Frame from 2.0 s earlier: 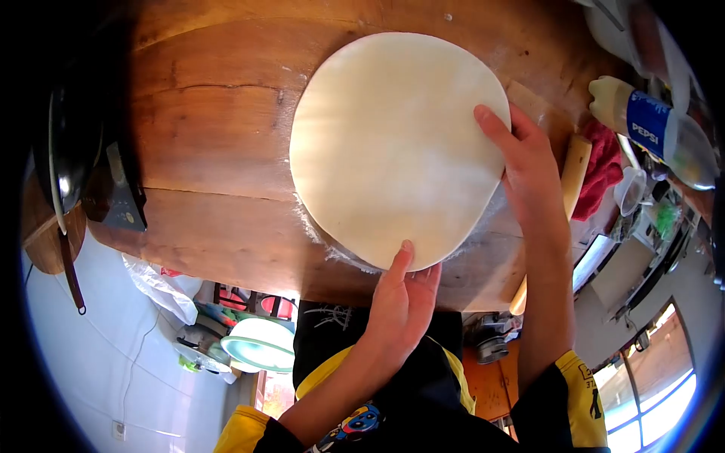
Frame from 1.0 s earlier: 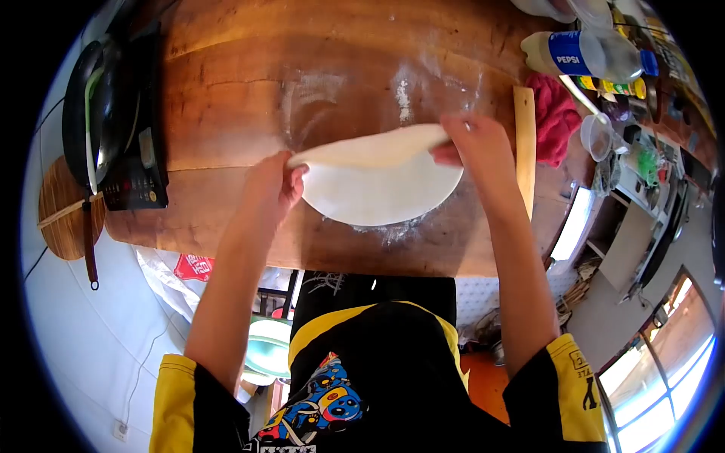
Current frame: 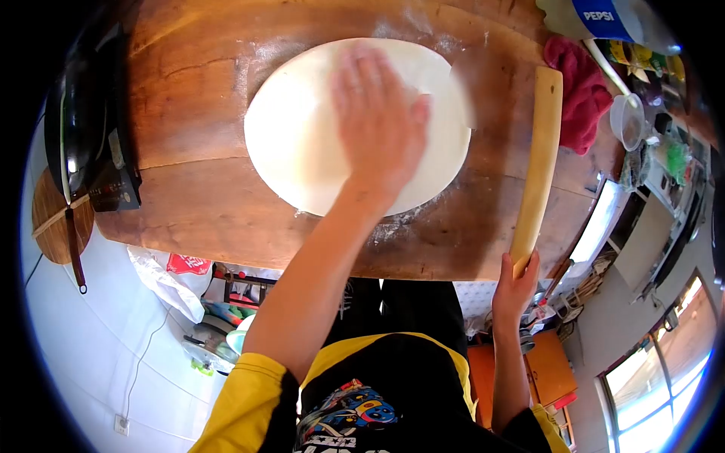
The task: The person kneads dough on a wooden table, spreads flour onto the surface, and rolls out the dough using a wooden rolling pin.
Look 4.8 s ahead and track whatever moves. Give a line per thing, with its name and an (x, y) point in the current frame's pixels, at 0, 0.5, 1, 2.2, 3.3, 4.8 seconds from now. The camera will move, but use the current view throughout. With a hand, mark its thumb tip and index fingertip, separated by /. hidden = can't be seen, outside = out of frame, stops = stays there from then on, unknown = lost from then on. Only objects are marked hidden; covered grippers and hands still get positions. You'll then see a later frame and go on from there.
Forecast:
wooden rolling pin: (542, 172) (540, 145) (387, 145) (354, 162) (346, 176) (334, 75)
left hand: (423, 98)/(377, 53) (440, 90)/(407, 39) (284, 179)/(250, 136) (249, 129)/(220, 93) (248, 138)/(207, 106) (227, 66)/(197, 44)
right hand: (507, 257)/(526, 248) (526, 251)/(549, 232) (474, 202)/(485, 163) (432, 134)/(469, 87) (434, 119)/(460, 78) (407, 5)/outside

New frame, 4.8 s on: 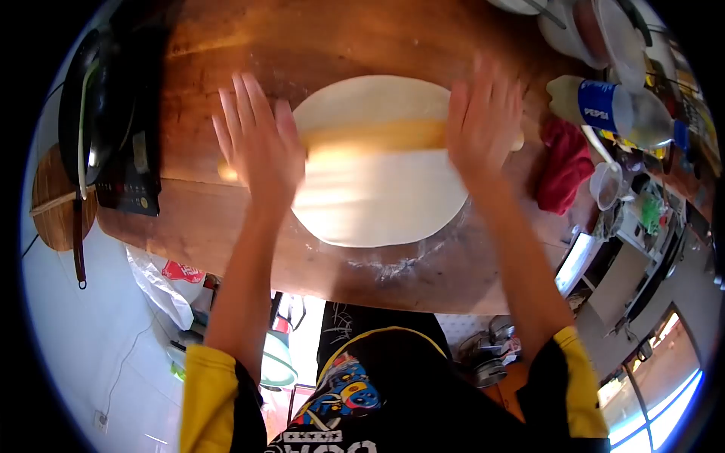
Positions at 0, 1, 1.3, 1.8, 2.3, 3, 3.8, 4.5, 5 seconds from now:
wooden rolling pin: (374, 138) (356, 53) (356, 39) (401, 102) (476, 38) (444, 106) (376, 161) (368, 256) (444, 320)
left hand: (284, 111)/(254, 76) (303, 53)/(276, 53) (298, 38)/(275, 37) (288, 133)/(290, 88) (334, 37)/(302, 11) (297, 88)/(274, 48) (271, 178)/(245, 140) (275, 240)/(266, 212) (289, 229)/(286, 203)
right hand: (451, 96)/(473, 66) (411, 69)/(426, 42) (404, 49)/(423, 26) (467, 167)/(477, 131) (485, 94)/(515, 75) (459, 143)/(492, 106) (436, 203)/(465, 167) (406, 258)/(433, 228) (445, 283)/(459, 264)

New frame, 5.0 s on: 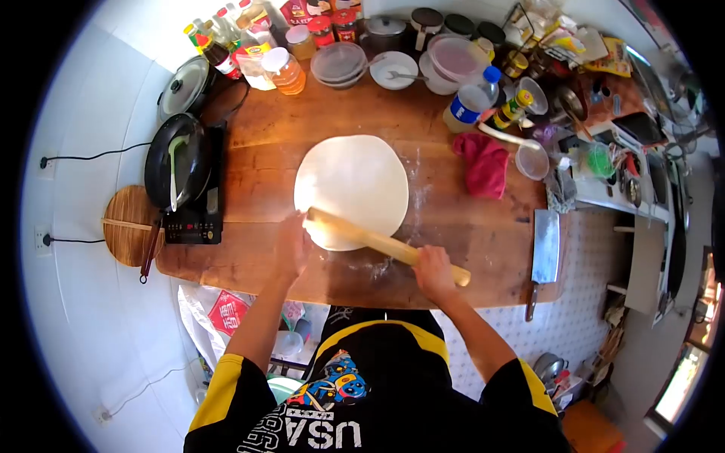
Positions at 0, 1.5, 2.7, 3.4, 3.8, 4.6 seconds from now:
round dough sheet: (351, 191) (346, 195) (364, 199) (369, 212) (377, 211) (377, 211)
wooden rolling pin: (389, 246) (400, 171) (480, 218) (472, 231) (376, 228) (366, 232)
left hand: (306, 232)/(304, 215) (300, 208)/(304, 208) (328, 166)/(323, 151) (337, 242)/(338, 243) (327, 259)/(325, 256) (337, 212)/(317, 192)
right hand: (417, 267)/(420, 248) (320, 156)/(316, 159) (474, 260)/(492, 248) (461, 278)/(474, 268) (406, 251)/(406, 228) (405, 207)/(417, 183)

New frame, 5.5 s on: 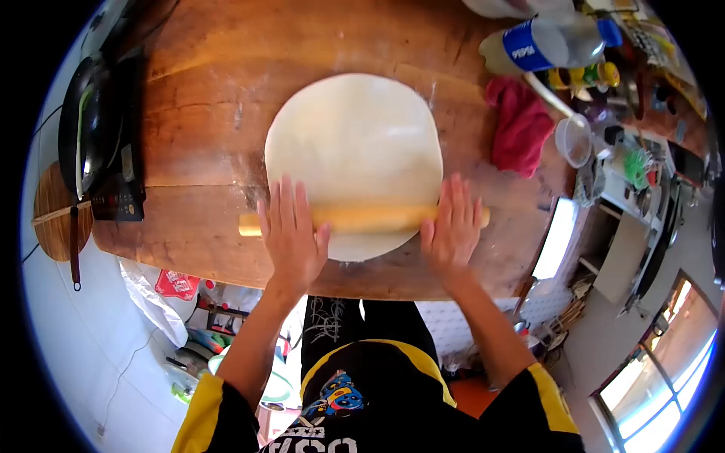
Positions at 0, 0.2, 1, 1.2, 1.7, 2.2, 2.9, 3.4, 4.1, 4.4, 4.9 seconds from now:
wooden rolling pin: (365, 219) (364, 193) (354, 211) (374, 224) (355, 220) (378, 230) (362, 233) (354, 213) (355, 198) (355, 202) (332, 157)
left hand: (321, 219)/(302, 184) (316, 180)/(297, 148) (326, 236)/(293, 219) (346, 237)/(307, 229) (309, 223)/(268, 219) (347, 268)/(336, 242) (310, 231)/(286, 200) (304, 227)/(302, 194) (297, 203)/(291, 165) (291, 246)/(276, 212) (264, 185)/(230, 167)
right hand: (425, 207)/(448, 174) (427, 179)/(443, 142) (363, 153)/(338, 120) (385, 155)/(370, 121) (353, 137)/(340, 95) (449, 204)/(434, 188) (420, 202)/(438, 170) (420, 234)/(431, 209) (412, 222)/(418, 194) (415, 198)/(403, 169) (363, 97)/(364, 58)

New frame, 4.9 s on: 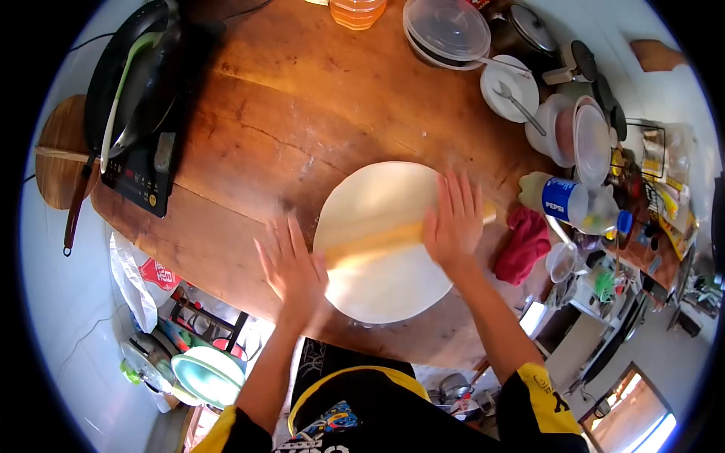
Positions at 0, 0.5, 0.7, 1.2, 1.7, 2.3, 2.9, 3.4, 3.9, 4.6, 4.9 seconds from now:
wooden rolling pin: (383, 241) (427, 272) (481, 235) (541, 174) (455, 265) (456, 171) (497, 124) (442, 196) (429, 230) (442, 342) (415, 328)
left hand: (312, 241)/(285, 213) (323, 284)/(331, 260) (347, 202)/(354, 166) (382, 117)/(379, 87) (331, 233)/(319, 195) (335, 196)/(315, 163) (369, 133)/(350, 102) (364, 229)/(344, 183) (354, 133)/(328, 99) (357, 220)/(333, 189) (351, 289)/(326, 261)
right hand: (427, 203)/(442, 170) (449, 267)/(455, 241) (449, 259)/(467, 236) (481, 184)/(493, 172) (441, 231)/(458, 200) (440, 181)/(449, 168) (441, 132)/(450, 121) (438, 243)/(453, 212) (450, 134)/(472, 114) (446, 234)/(474, 207) (434, 309)/(451, 281)

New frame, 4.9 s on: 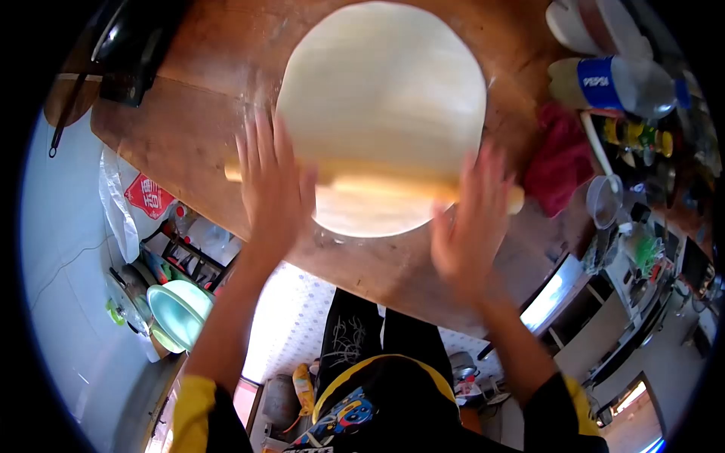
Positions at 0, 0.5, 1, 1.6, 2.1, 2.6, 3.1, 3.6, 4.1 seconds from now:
round dough sheet: (379, 119) (379, 119) (379, 119) (379, 119) (378, 125) (372, 123) (369, 123) (298, 275) (344, 114)
wooden rolling pin: (374, 182) (358, 216) (418, 402) (607, 431) hidden hidden hidden hidden hidden
left hand: (317, 175)/(281, 123) (317, 200)/(278, 157) (298, 251)/(295, 226) (330, 251)/(325, 236) (395, 212)/(404, 211) (387, 211)/(400, 209) (366, 209)/(371, 200) (133, 253)/(142, 244) (255, 47)/(260, 54)
right hand: (430, 209)/(457, 167) (417, 241)/(446, 205) (414, 271)/(432, 235) (493, 277)/(517, 273) (490, 145)/(524, 116) (440, 71)/(451, 74) (443, 79)/(435, 92) (521, 245)/(536, 201) (432, 37)/(425, 57)

